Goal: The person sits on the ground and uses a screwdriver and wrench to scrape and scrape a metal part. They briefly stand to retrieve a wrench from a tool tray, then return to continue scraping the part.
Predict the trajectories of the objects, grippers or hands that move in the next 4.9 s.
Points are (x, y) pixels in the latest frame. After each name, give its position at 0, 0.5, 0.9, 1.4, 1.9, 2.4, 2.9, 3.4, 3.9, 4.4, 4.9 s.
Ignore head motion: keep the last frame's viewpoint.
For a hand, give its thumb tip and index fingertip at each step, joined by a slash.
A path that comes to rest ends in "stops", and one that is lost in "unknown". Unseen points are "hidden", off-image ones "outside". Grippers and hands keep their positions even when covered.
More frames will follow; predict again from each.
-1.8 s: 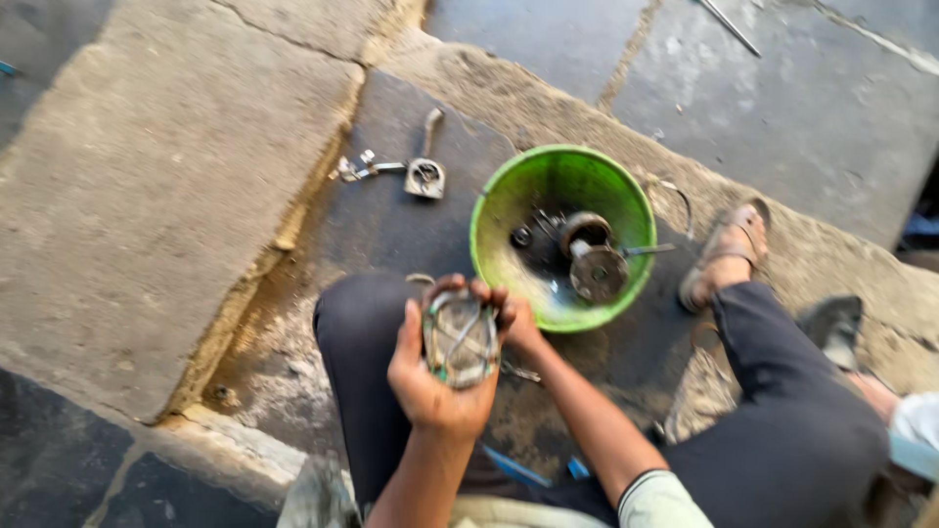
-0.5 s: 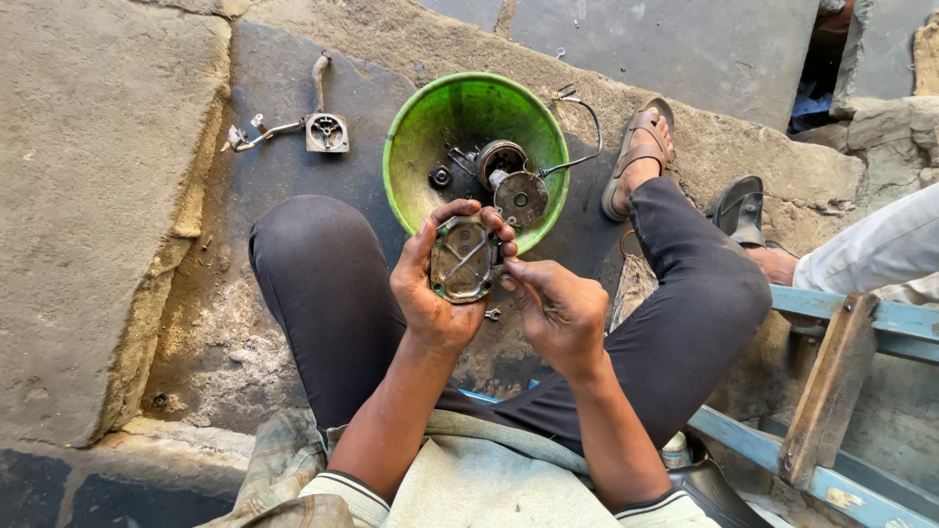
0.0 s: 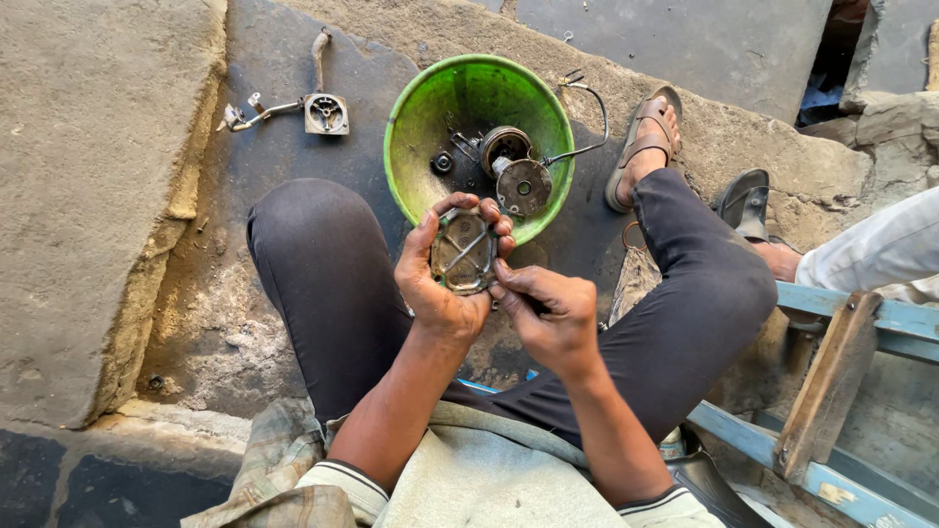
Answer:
ribbed metal cover plate: (464, 252) (462, 255) (463, 257) (463, 259) (463, 263) (470, 269) (465, 266) (489, 272) (491, 284) (494, 295) (494, 306)
short flat scraper blade: (494, 279) (501, 280) (484, 295) (510, 282) (492, 311) (495, 303) (495, 307) (550, 278) (572, 278) (545, 285) (541, 292)
left hand: (423, 213)/(464, 202) (418, 218)/(458, 206) (422, 218)/(460, 208) (426, 218)/(468, 205) (424, 218)/(471, 208) (435, 221)/(482, 213) (426, 221)/(471, 210) (423, 250)/(486, 200) (449, 254)/(510, 232) (448, 271)/(522, 241) (449, 286)/(523, 256)
right hand: (497, 285)/(499, 268) (508, 290)/(515, 274) (502, 301)/(494, 293) (517, 284)/(516, 284) (508, 314)/(500, 311) (508, 311)/(499, 308) (510, 309)/(509, 303) (528, 291)/(536, 268) (563, 291)/(554, 293) (547, 292)/(546, 318) (543, 297)/(547, 326)

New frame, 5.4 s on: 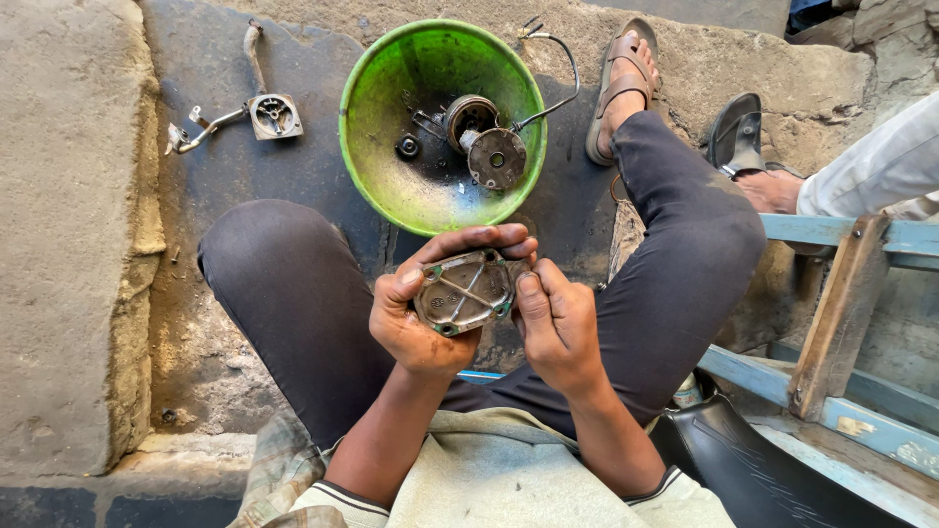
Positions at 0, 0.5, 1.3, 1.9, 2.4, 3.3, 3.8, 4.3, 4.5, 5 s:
ribbed metal cover plate: (465, 292) (408, 262) (391, 259) (392, 247) (408, 251) (411, 257) (414, 259) (412, 262) (413, 261) (420, 261)
steel wrench: hidden hidden hidden (511, 197) (493, 262) (483, 260) (474, 259) (484, 269) (534, 306) (527, 286)
left hand: (413, 274)/(488, 234) (348, 255)/(401, 197) (336, 254)/(377, 197) (327, 218)/(387, 174) (333, 213)/(413, 181) (330, 216)/(420, 189) (334, 217)/(425, 190) (329, 222)/(423, 195) (331, 220)/(425, 193) (337, 218)/(431, 191)
right hand: (519, 277)/(522, 306) (452, 264)/(453, 256) (464, 312)/(456, 291) (521, 238)/(522, 257) (518, 297)/(550, 314) (508, 297)/(538, 317) (504, 303)/(533, 323) (510, 314)/(540, 333) (532, 331)/(547, 339) (532, 328)/(554, 350)

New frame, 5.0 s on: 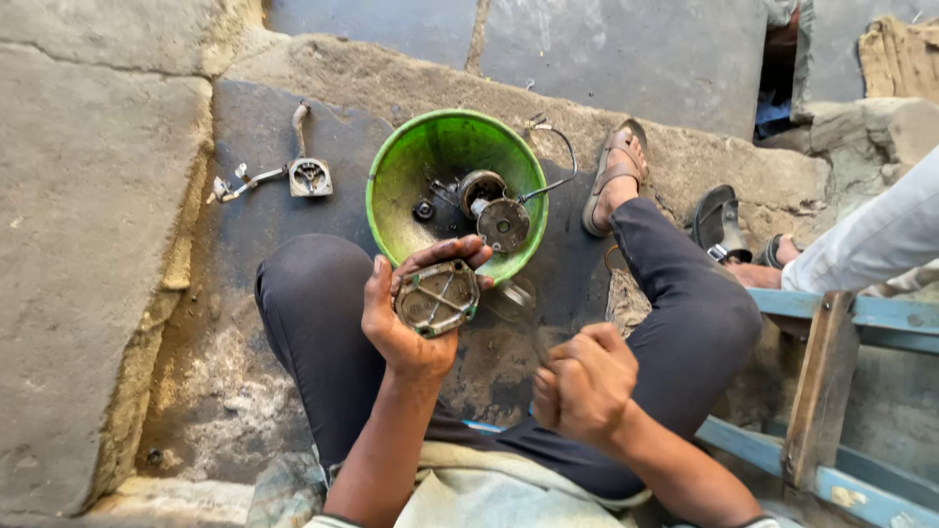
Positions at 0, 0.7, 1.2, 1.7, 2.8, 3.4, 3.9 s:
steel wrench: (530, 323) (490, 313) (489, 313) (492, 319) (492, 314) (525, 324) (504, 326)
right hand: (533, 360)/(552, 383) (512, 350)/(538, 373) (511, 354)/(535, 375) (509, 360)/(539, 384) (510, 354)/(540, 379) (529, 366)/(543, 385) (520, 364)/(535, 380)

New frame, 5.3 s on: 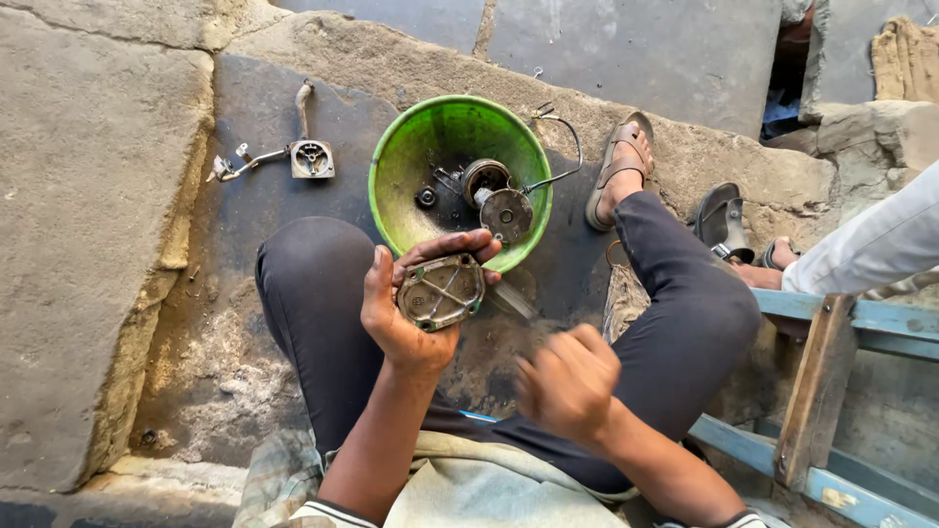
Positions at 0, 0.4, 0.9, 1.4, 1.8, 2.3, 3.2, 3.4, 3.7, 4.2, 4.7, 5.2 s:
ribbed metal cover plate: (440, 292) (442, 290) (436, 286) (396, 296) (406, 313) (416, 313) (438, 327) (434, 326) (424, 332) (423, 335) (392, 303) (436, 296)
short flat scraper blade: hidden hidden hidden hidden hidden hidden hidden hidden hidden (418, 302) (455, 294) (526, 278)
steel wrench: (522, 315) (514, 307) (502, 290) (452, 350) hidden hidden hidden hidden hidden hidden (457, 362) (457, 362)
left hand: (371, 251)/(460, 237) (374, 249)/(463, 235) (368, 244)/(458, 228) (319, 265)/(406, 240) (341, 294)/(420, 266) (361, 295)/(431, 268) (367, 312)/(433, 295) (365, 309)/(429, 291) (363, 311)/(430, 288) (361, 312)/(427, 288) (336, 281)/(389, 248) (383, 259)/(452, 247)
right hand: (520, 357)/(546, 381) (530, 348)/(544, 374) (515, 315)/(533, 325) (442, 360)/(451, 349) (395, 338)/(405, 326) (420, 277)/(430, 269) (612, 113)/(619, 118) (608, 123)/(614, 126) (602, 135)/(607, 139) (520, 199)/(524, 202) (431, 283)/(433, 287) (523, 292)/(529, 272)

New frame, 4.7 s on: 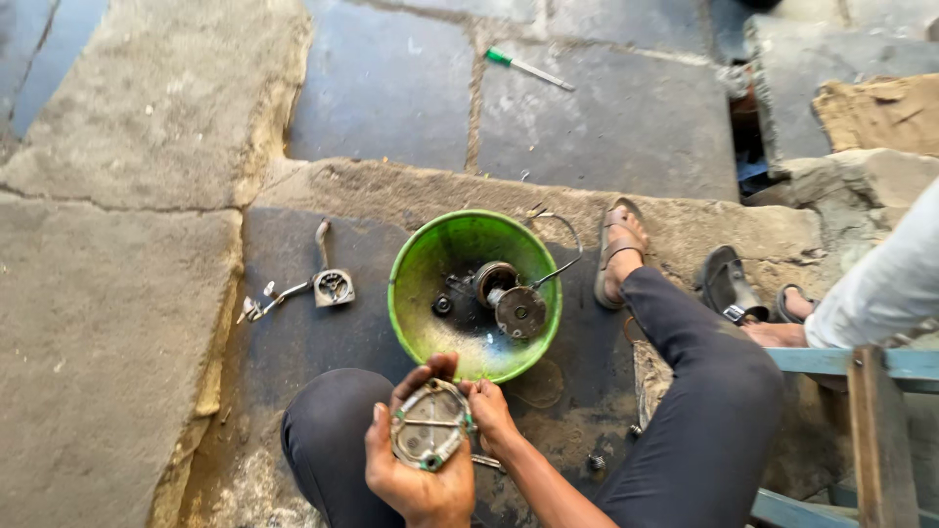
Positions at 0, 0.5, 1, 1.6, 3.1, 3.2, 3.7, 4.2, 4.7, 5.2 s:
ribbed metal cover plate: (430, 424) (473, 412) (501, 421) (504, 426) (514, 420) (525, 424) (529, 432) (522, 444) stops
short flat scraper blade: (485, 397) (555, 380) (536, 389) (538, 392) (546, 384) (550, 381) (550, 401) (525, 413) stops
left hand: (375, 410)/(421, 369) (419, 383)/(481, 362) (460, 392)/(509, 363) (461, 399)/(510, 374) (463, 399)/(495, 361) (498, 419)/(504, 357) (483, 392)/(537, 373) (490, 403)/(539, 379) (489, 402)/(533, 376) (470, 394)/(528, 377)
right hand: (458, 387)/(460, 391) (554, 394)/(557, 374) (543, 389)/(549, 384) (547, 392)/(552, 385) (549, 392)/(555, 388) (545, 392)/(551, 381) (553, 407)/(562, 387) (529, 423)/(534, 414) stops

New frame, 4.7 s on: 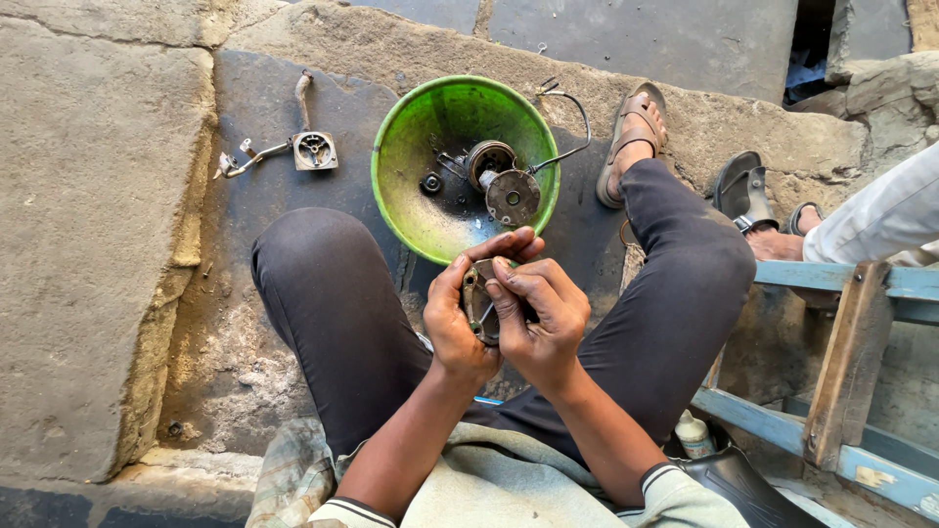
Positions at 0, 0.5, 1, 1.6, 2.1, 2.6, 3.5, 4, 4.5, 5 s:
ribbed metal cover plate: (484, 301) (481, 297) (488, 296) (486, 305) (489, 302) (494, 305) (496, 309) (492, 310) (331, 400) (375, 371)
short flat scraper blade: (489, 268) (468, 277) (532, 284) (567, 263) (558, 267) (505, 265) (521, 252) (503, 280) (429, 294) (404, 257)
left hand: (458, 257)/(508, 235) (438, 247)/(502, 234) (451, 253)/(510, 243) (460, 266)/(512, 252) (469, 266)/(515, 254) (474, 268)/(521, 261) (485, 279)/(524, 270) (479, 271)/(521, 259) (261, 415)/(328, 364) (326, 370)/(370, 329)
right hand: (493, 280)/(499, 269) (489, 282)/(499, 262) (514, 298)/(512, 283) (506, 285)/(516, 284) (510, 287)/(511, 283) (514, 288)/(515, 287) (518, 281)/(524, 284) (511, 280)/(515, 278) (447, 308)/(441, 299) (405, 343)/(398, 328)

